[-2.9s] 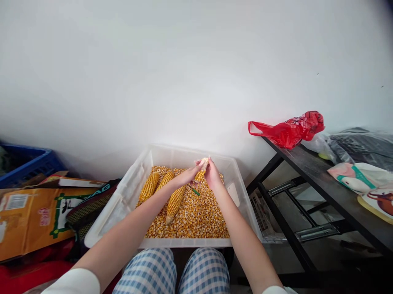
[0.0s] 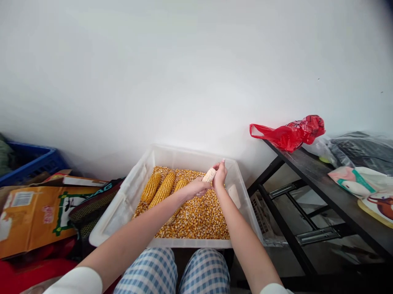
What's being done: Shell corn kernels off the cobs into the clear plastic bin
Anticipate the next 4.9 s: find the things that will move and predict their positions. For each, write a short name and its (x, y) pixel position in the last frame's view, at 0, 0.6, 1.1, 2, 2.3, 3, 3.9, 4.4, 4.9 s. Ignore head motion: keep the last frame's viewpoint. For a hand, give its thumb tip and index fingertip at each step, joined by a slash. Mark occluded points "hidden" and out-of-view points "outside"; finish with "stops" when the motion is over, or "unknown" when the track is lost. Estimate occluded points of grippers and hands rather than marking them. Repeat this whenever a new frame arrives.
pale stripped corn cob: (209, 176) (177, 160) hidden hidden hidden hidden hidden hidden hidden
yellow ear of corn: (176, 196) (176, 196) (176, 196) (178, 198) (193, 171) (181, 166) stops
green-handled shelling tool: (196, 192) (196, 192) (196, 192) (196, 192) (196, 192) hidden (199, 168) (199, 171) (201, 171)
left hand: (213, 186)/(210, 187) (185, 162)/(186, 163) unknown
right hand: (223, 161)/(213, 167) (211, 173)/(210, 180) (185, 195)/(182, 186) (186, 194)/(182, 185) (193, 170)/(191, 172) (199, 179)/(199, 176) (197, 164)/(196, 169) (196, 167)/(194, 174) (199, 166)/(196, 174)

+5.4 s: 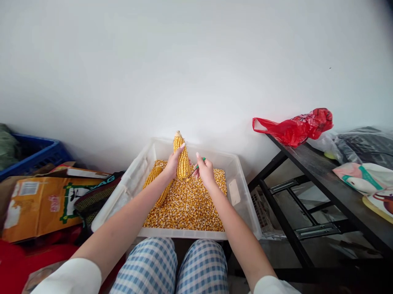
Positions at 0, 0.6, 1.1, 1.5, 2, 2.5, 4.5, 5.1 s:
left hand: (183, 148)/(189, 155) (184, 149)/(190, 157) (190, 154)/(189, 156) (190, 155)/(189, 156) (179, 146)/(187, 155) (185, 150)/(189, 157) (182, 147)/(188, 157) (192, 153)/(191, 156)
right hand: (200, 155)/(197, 165) (197, 159)/(194, 167) (195, 161)/(192, 171) (194, 162)/(192, 172) (203, 156)/(198, 164) (194, 160)/(191, 169) (197, 162)/(192, 168) (199, 157)/(197, 166)

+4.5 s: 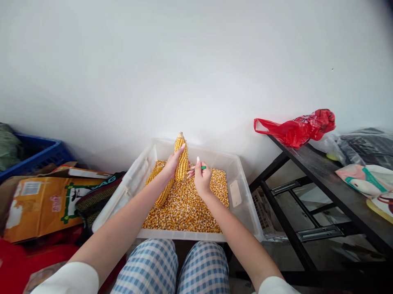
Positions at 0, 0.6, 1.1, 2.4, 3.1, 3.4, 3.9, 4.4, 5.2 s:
green-handled shelling tool: (200, 167) (203, 161) (204, 162) (206, 162) (205, 163) (206, 163) (205, 163) (203, 165) (205, 162)
left hand: (184, 148)/(189, 158) (193, 154)/(193, 156) (186, 149)/(190, 157) (187, 149)/(191, 158) (181, 147)/(187, 155) (181, 146)/(188, 155) (181, 147)/(188, 156) (184, 147)/(188, 156) (189, 150)/(192, 159)
right hand: (198, 163)/(193, 168) (200, 158)/(198, 167) (205, 156)/(199, 164) (207, 156)/(201, 163) (206, 158)/(200, 163) (207, 157)/(200, 163) (205, 158)/(199, 163) (203, 160)/(195, 166) (204, 156)/(199, 165)

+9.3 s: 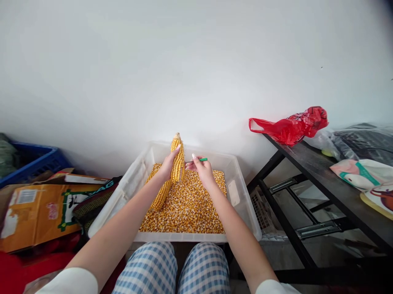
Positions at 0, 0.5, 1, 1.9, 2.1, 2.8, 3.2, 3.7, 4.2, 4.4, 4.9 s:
left hand: (178, 149)/(185, 157) (178, 149)/(186, 158) (182, 152)/(186, 158) (186, 154)/(188, 160) (188, 158)/(187, 163) (190, 160)/(190, 156) (187, 155)/(189, 158) (180, 150)/(187, 155) (182, 154)/(187, 159) (184, 154)/(187, 156) (187, 157)/(191, 163)
right hand: (195, 156)/(194, 160) (196, 156)/(194, 161) (193, 160)/(193, 164) (195, 160)/(193, 164) (192, 163)/(192, 167) (194, 164)/(192, 168) (196, 160)/(193, 166) (200, 156)/(196, 160) (193, 162)/(191, 166) (194, 159)/(192, 163) (195, 160)/(191, 167)

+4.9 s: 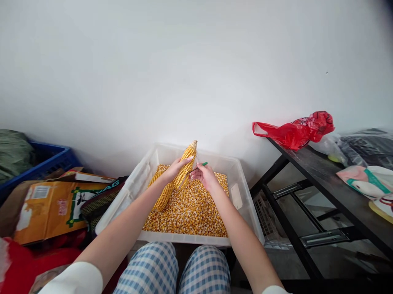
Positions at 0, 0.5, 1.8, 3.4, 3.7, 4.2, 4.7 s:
left hand: (191, 160)/(195, 165) (187, 157)/(191, 161) (186, 154)/(194, 159) (190, 157)/(191, 157) (191, 158)/(190, 157) (193, 159)/(193, 160) unknown

